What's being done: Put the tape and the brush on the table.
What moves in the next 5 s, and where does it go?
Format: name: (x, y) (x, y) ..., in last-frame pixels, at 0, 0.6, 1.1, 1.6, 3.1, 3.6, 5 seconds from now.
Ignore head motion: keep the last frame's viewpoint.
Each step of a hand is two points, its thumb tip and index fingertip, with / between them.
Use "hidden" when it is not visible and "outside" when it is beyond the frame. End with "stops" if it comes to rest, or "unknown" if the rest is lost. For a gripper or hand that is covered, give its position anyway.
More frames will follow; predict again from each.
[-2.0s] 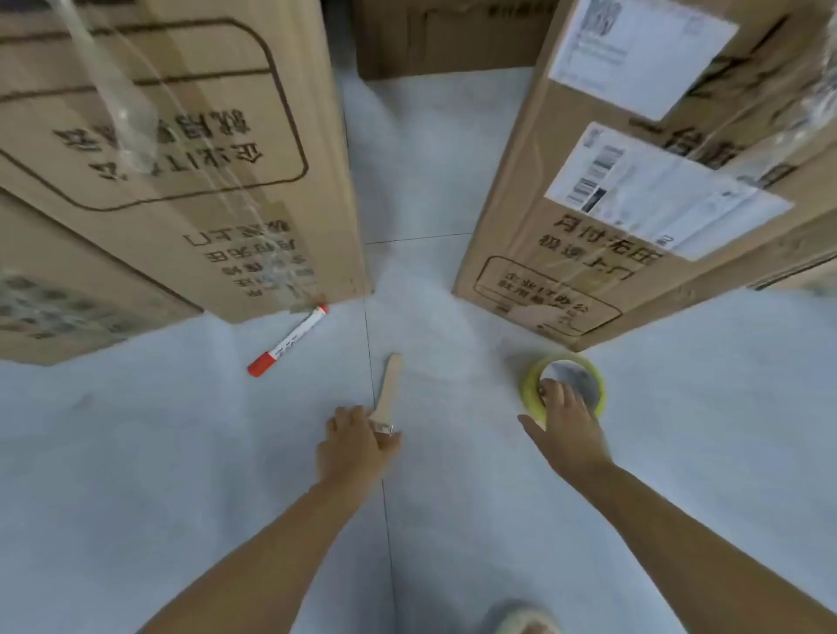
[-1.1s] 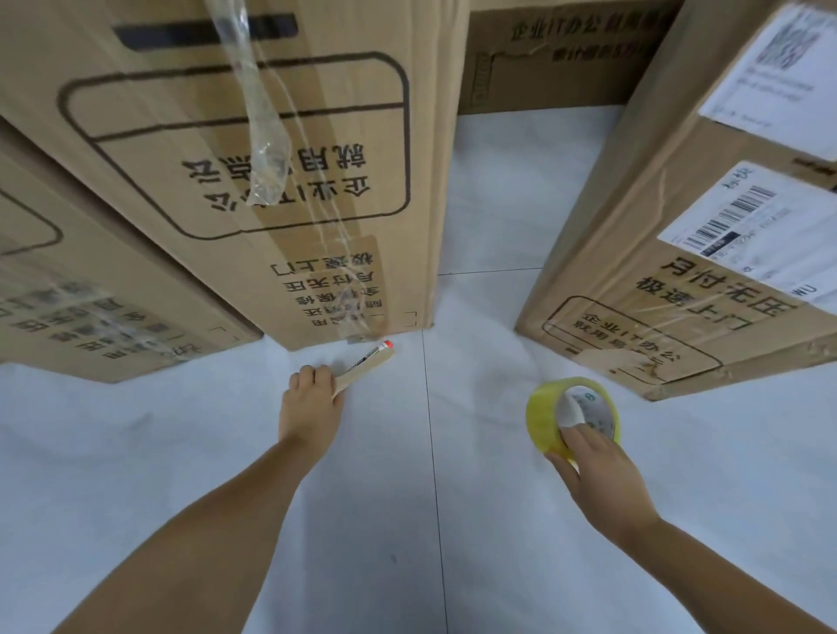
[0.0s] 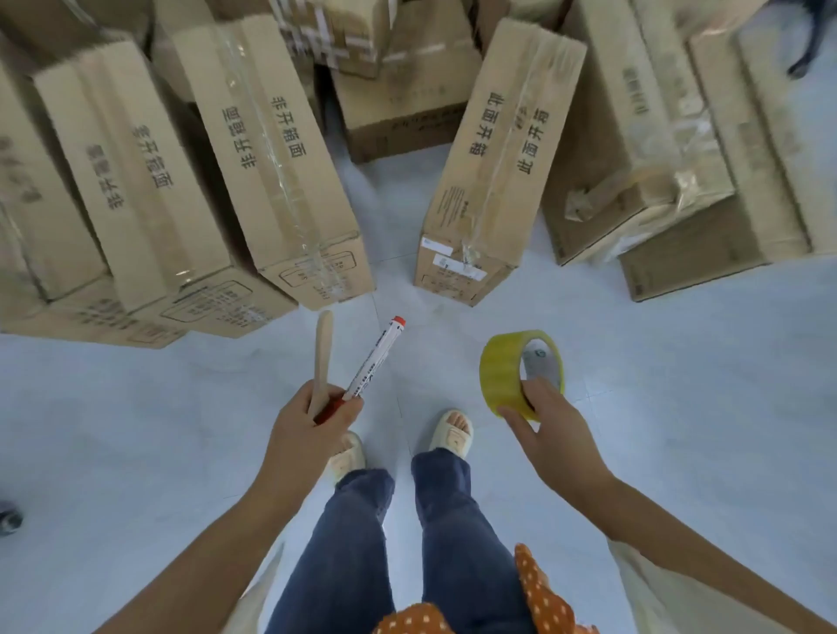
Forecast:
yellow tape roll: (522, 374) outside outside outside outside outside outside
wooden-handled brush: (320, 373) (347, 462) outside outside outside outside outside
white marker with red cap: (368, 367) (404, 510) outside outside outside outside outside
left hand: (355, 392)/(351, 397) (362, 535)/(346, 528) outside outside outside outside outside
right hand: (500, 401)/(522, 418) outside outside outside unknown

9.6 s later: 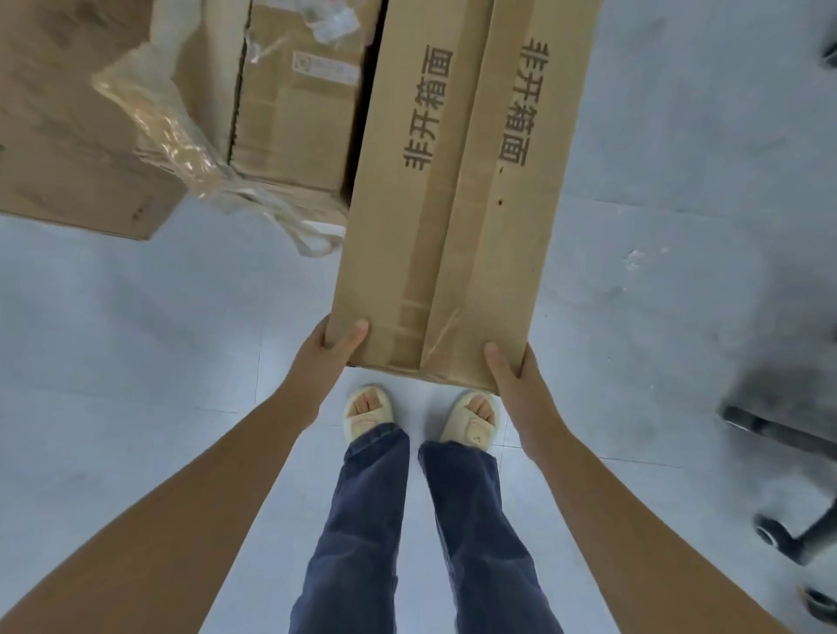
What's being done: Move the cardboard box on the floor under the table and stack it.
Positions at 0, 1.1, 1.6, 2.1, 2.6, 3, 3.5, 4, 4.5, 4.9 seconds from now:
long sealed cardboard box: (460, 177) hidden hidden hidden hidden hidden hidden outside outside outside

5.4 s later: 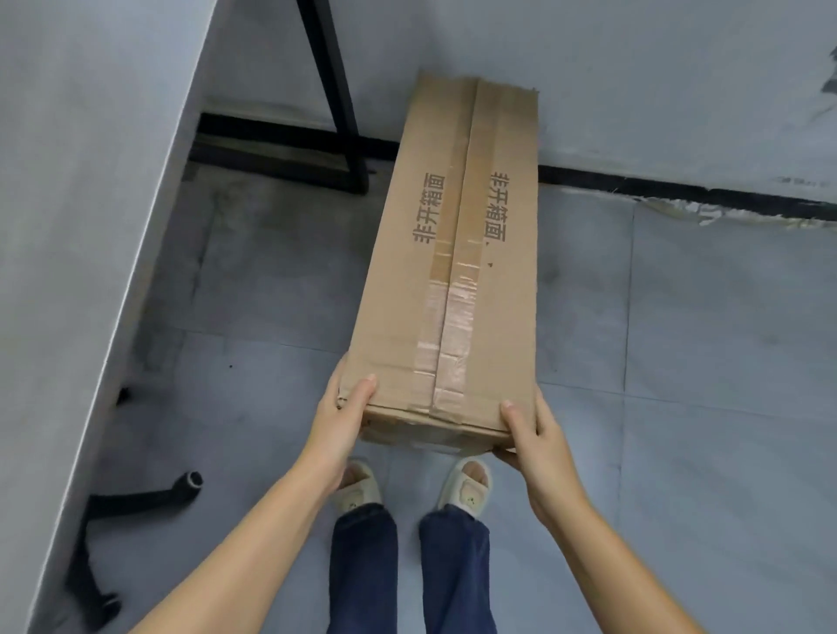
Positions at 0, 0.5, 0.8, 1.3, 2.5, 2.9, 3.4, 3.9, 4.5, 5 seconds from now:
long sealed cardboard box: (451, 261) (442, 237) (446, 207) (440, 208) (440, 208) hidden hidden hidden hidden hidden
left hand: (368, 376)/(362, 352) (374, 370)/(376, 363) (375, 350)/(370, 329) (337, 364)/(334, 337) unknown
right hand: (504, 400)/(509, 370) (488, 385)/(498, 351) (481, 355)/(499, 320) (533, 404)/(540, 359) unknown

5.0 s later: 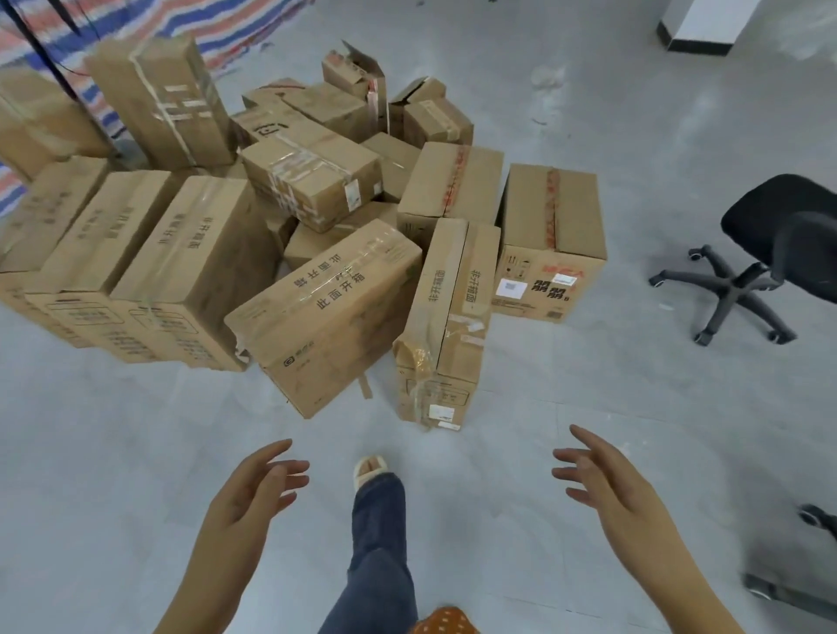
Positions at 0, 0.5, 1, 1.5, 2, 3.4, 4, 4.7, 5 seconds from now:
long cardboard box with loose torn tape: (447, 320) (447, 320) (454, 316) (451, 322) (463, 305) (275, 271) hidden hidden hidden
left hand: (280, 462)/(298, 443) (367, 282)/(370, 289) (414, 340)/(409, 343) (417, 342)/(413, 344) (424, 278)/(418, 281) (243, 432)/(260, 434) unknown
right hand: (579, 460)/(566, 433) (522, 323)/(518, 313) (466, 352)/(479, 353) (464, 346)/(473, 346) (492, 289)/(489, 285) (415, 298)/(407, 284) unknown

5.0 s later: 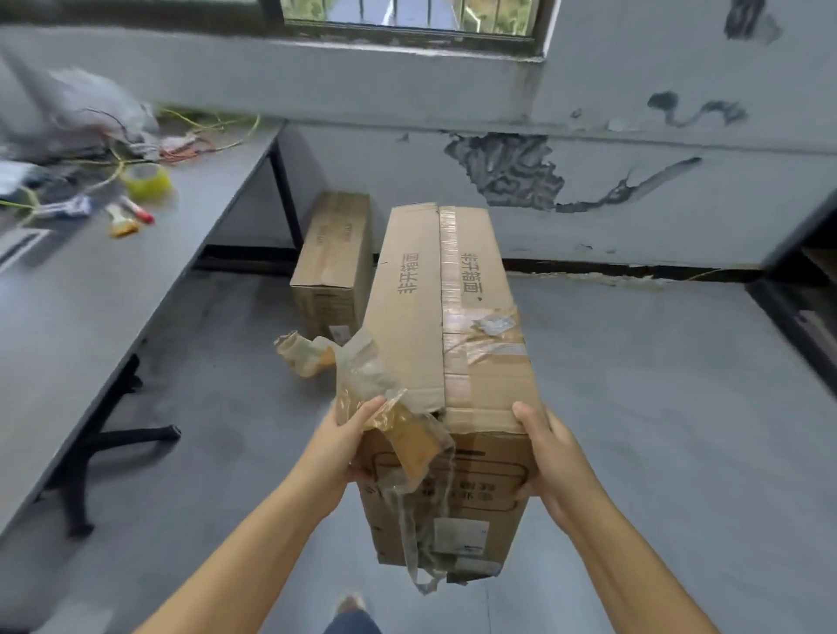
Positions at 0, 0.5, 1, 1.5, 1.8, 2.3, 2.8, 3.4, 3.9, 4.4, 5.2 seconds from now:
long cardboard box with loose torn tape: (442, 379) (416, 280) (415, 243) (400, 257) (394, 267) (390, 257) (392, 261) (392, 261) (392, 261) hidden hidden
left hand: (384, 393)/(377, 375) (365, 227)/(359, 233) (388, 197)/(383, 202) (384, 256)/(373, 266) (373, 293)/(372, 297) (360, 281)/(362, 282) (359, 192)/(355, 193) (359, 155)/(371, 159) (421, 240)/(438, 246) outside unknown
right hand: (519, 402)/(504, 396) (451, 241)/(446, 246) (444, 193)/(442, 207) (428, 271)/(428, 271) (419, 291)/(418, 288) (411, 282)/(411, 279) (436, 211)/(433, 199) (457, 199)/(476, 217) (441, 368)/(491, 394) outside unknown

